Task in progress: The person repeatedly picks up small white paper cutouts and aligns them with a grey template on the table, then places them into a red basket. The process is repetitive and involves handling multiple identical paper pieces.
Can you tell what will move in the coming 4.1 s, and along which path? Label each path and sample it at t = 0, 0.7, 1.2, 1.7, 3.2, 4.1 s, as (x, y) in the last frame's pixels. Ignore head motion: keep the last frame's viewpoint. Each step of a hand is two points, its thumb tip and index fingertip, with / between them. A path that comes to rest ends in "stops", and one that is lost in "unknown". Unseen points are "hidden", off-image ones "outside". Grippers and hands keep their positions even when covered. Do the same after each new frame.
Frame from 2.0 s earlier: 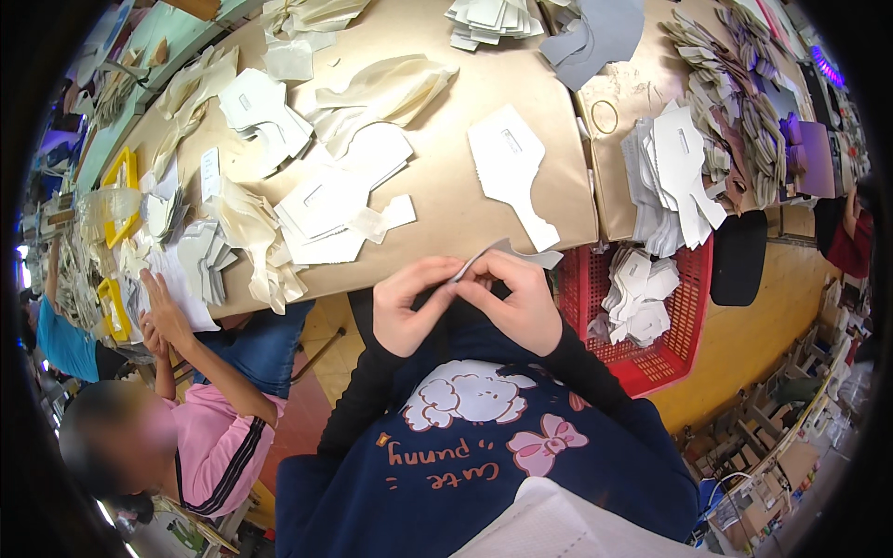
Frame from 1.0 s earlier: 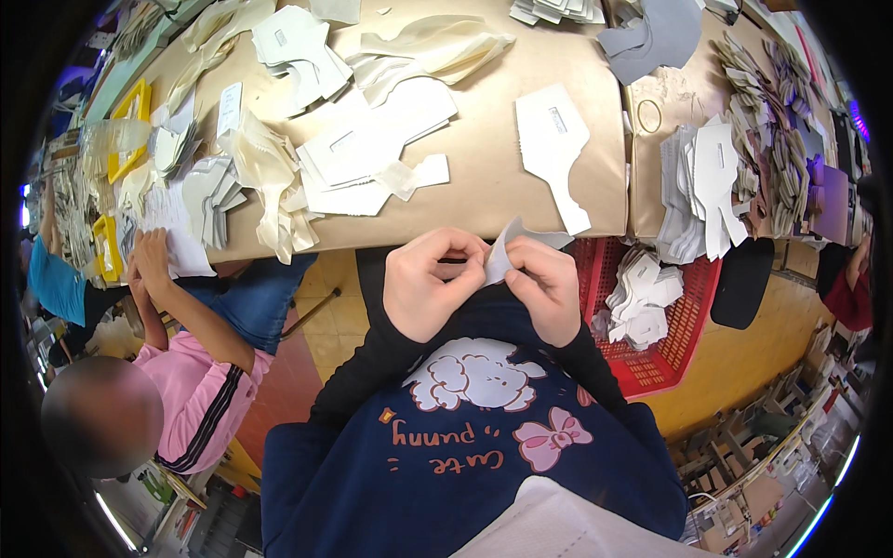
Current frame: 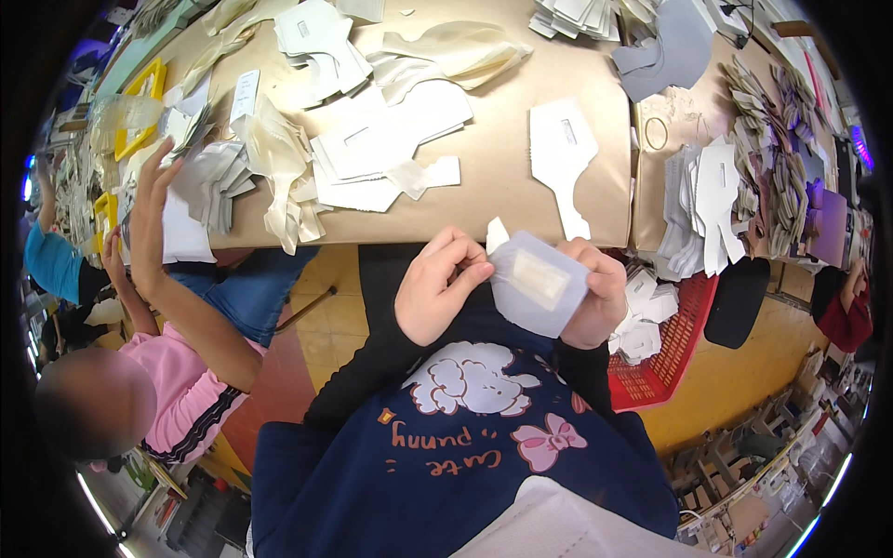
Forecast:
white slotted cutout with grey back: (537, 296) (524, 280) (490, 237) (483, 234) (476, 232) (621, 286)
small printed label: (537, 279) (515, 263) (489, 230) (479, 232) (464, 221) (425, 226)
left hand: (482, 269)/(473, 269) (502, 290)/(505, 241) (482, 272)/(486, 252) (464, 261)/(466, 250) (444, 241)/(444, 225) (396, 217)/(401, 217)
right hand: (598, 285)/(566, 290) (549, 286)/(541, 294) (510, 265)/(504, 258) (490, 268)/(488, 257) (493, 252)/(489, 246) (677, 291)/(653, 300)

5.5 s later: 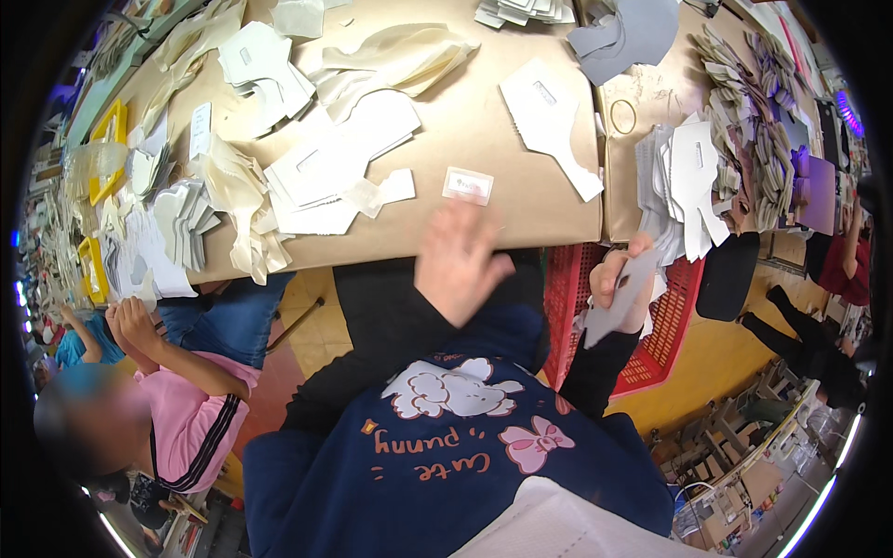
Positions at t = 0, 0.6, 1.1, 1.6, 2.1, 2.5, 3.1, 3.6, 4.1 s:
white slotted cutout with grey back: (621, 296) (579, 224) (523, 223) (478, 211) stops
left hand: (492, 255)/(493, 228) (471, 236)/(484, 189) (463, 223)/(455, 173) (442, 206)/(439, 199) (439, 206)/(435, 198) (439, 207)/(435, 199) (439, 208)/(435, 201) (441, 206)/(437, 198) (445, 201)/(442, 191)
right hand: (645, 263)/(631, 256) (599, 212)/(595, 190) (552, 217)/(553, 187) (504, 201)/(507, 192) (501, 201)/(506, 191) (501, 201)/(505, 191) (501, 200)/(505, 190) (500, 202)/(501, 184) (499, 201)/(495, 181)

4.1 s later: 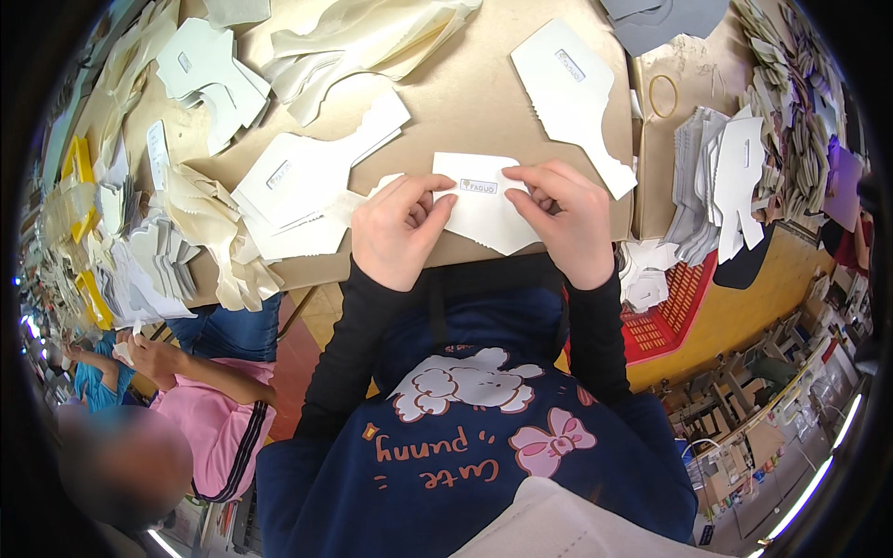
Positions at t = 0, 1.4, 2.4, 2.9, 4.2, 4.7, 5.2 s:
white slotted cutout with grey back: (484, 209) (475, 209) (486, 200) (480, 250) (495, 242) (483, 225) (466, 310)
small printed label: (479, 186) (479, 186) (480, 186) (484, 256) (492, 234) (476, 230) (461, 354)
white cutout with label: (567, 86) (567, 86) (567, 86) (567, 86) (486, 168) (463, 206) (566, 234)
left hand: (449, 199)/(445, 187) (458, 198)/(453, 172) (452, 189)/(432, 147) (451, 243)/(456, 226) (463, 240)/(467, 229) (392, 233)/(384, 202) (421, 282)/(418, 306)
right hand: (513, 195)/(509, 172) (484, 200)/(486, 171) (527, 221)/(538, 180) (514, 245)/(510, 223) (539, 244)/(540, 212) (518, 225)/(532, 215) (624, 251)/(599, 237)

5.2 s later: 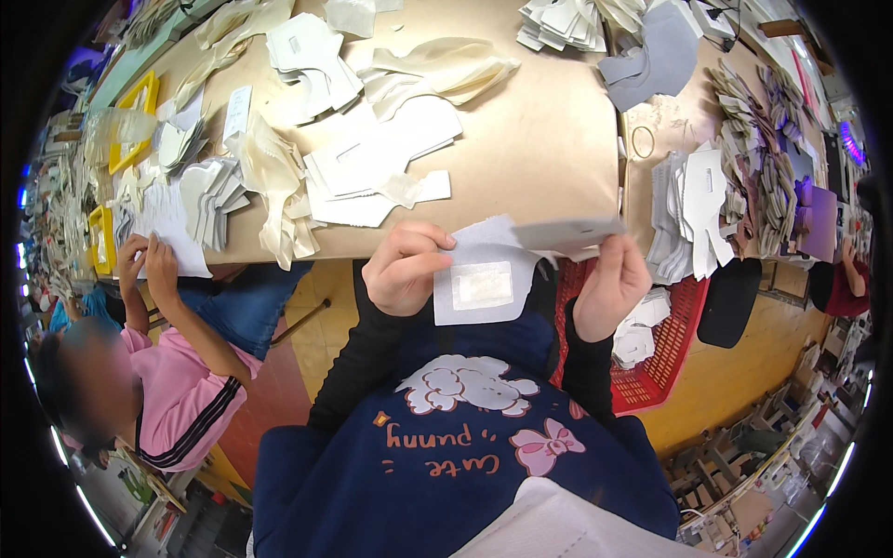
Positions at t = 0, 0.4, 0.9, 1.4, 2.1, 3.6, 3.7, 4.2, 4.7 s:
white slotted cutout with grey back: (484, 272) (475, 253) (512, 238) (702, 193) stops
small printed label: (483, 285) (475, 249) (513, 231) (704, 182) stops
white cutout with label: (565, 233) (545, 227) (519, 219) hidden hidden hidden hidden hidden hidden
white slotted cutout: (353, 212) (353, 212) (353, 212) (353, 212) (380, 201) (498, 230) (568, 204) (608, 185) (544, 160)
small printed label: (402, 190) (402, 190) (402, 190) (402, 190) (437, 215) (522, 163) (522, 163) (523, 274) (490, 203)
left hand: (449, 252)/(448, 258) (452, 242)/(447, 234) (469, 238)/(449, 242) (373, 196)/(343, 168) (386, 182)/(372, 166) (389, 181)/(382, 155) (491, 204)/(493, 174) (514, 269)/(538, 251) (464, 193)/(489, 190)
right hand: (609, 238)/(590, 231) (511, 278)/(505, 266) (552, 249)/(549, 231) (736, 226)/(762, 209) (450, 232)/(452, 202) (540, 246)/(539, 234) (597, 233)/(593, 225) (625, 223)/(618, 215) (501, 213)/(501, 200)

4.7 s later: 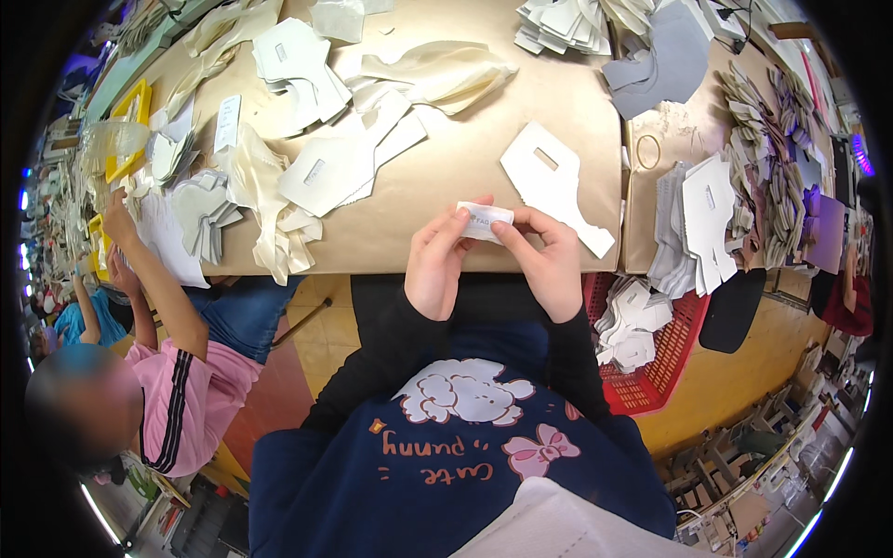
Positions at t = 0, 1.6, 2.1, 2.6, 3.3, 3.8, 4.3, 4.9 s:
white slotted cutout: (543, 173) (541, 223) (483, 232) stops
left hand: (457, 209)/(485, 203) (445, 237)/(438, 208) (452, 228)/(449, 218) stops
right hand: (496, 230)/(497, 215) (573, 215)/(583, 196) (516, 225)/(516, 215) (508, 223)/(512, 217) (507, 225)/(511, 217) (508, 225)/(511, 218) (507, 225)/(511, 220) (499, 229)/(497, 208)

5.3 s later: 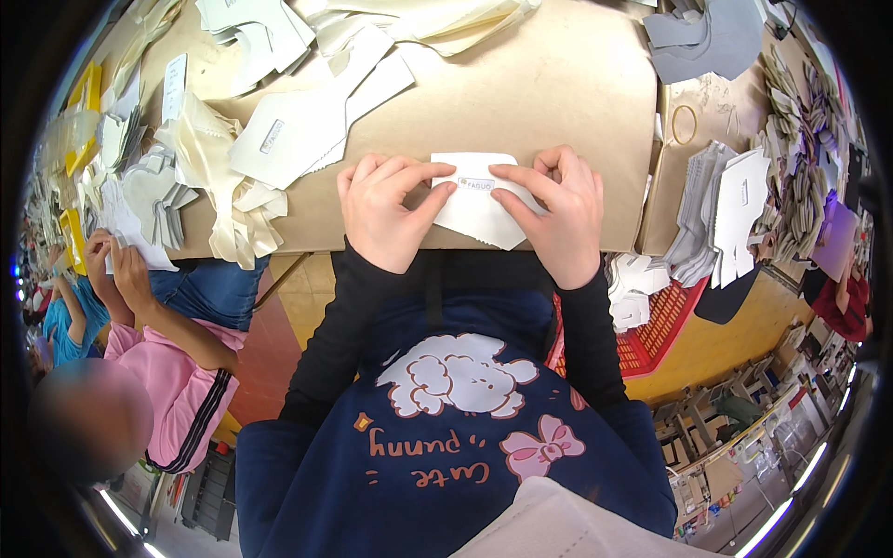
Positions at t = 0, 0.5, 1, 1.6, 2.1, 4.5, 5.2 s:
white slotted cutout: (477, 205) (477, 207) (478, 210) (476, 203) (476, 204) (746, 235) (752, 244)
bunch of white labelled cutouts: (292, 134) (292, 134) (292, 134) (292, 134) (292, 134) (292, 134) (420, 231)
left hand: (447, 186)/(446, 173) (444, 186)/(441, 172) (465, 181)/(445, 172) (455, 196)/(444, 175) (460, 193)/(446, 173) (295, 149)/(252, 120) (371, 203)/(366, 165)
right hand: (502, 196)/(501, 171) (502, 195)/(498, 172) (501, 198)/(491, 190) (510, 237)/(491, 202) (516, 234)/(493, 199) (759, 255)/(762, 238) (501, 219)/(502, 179)

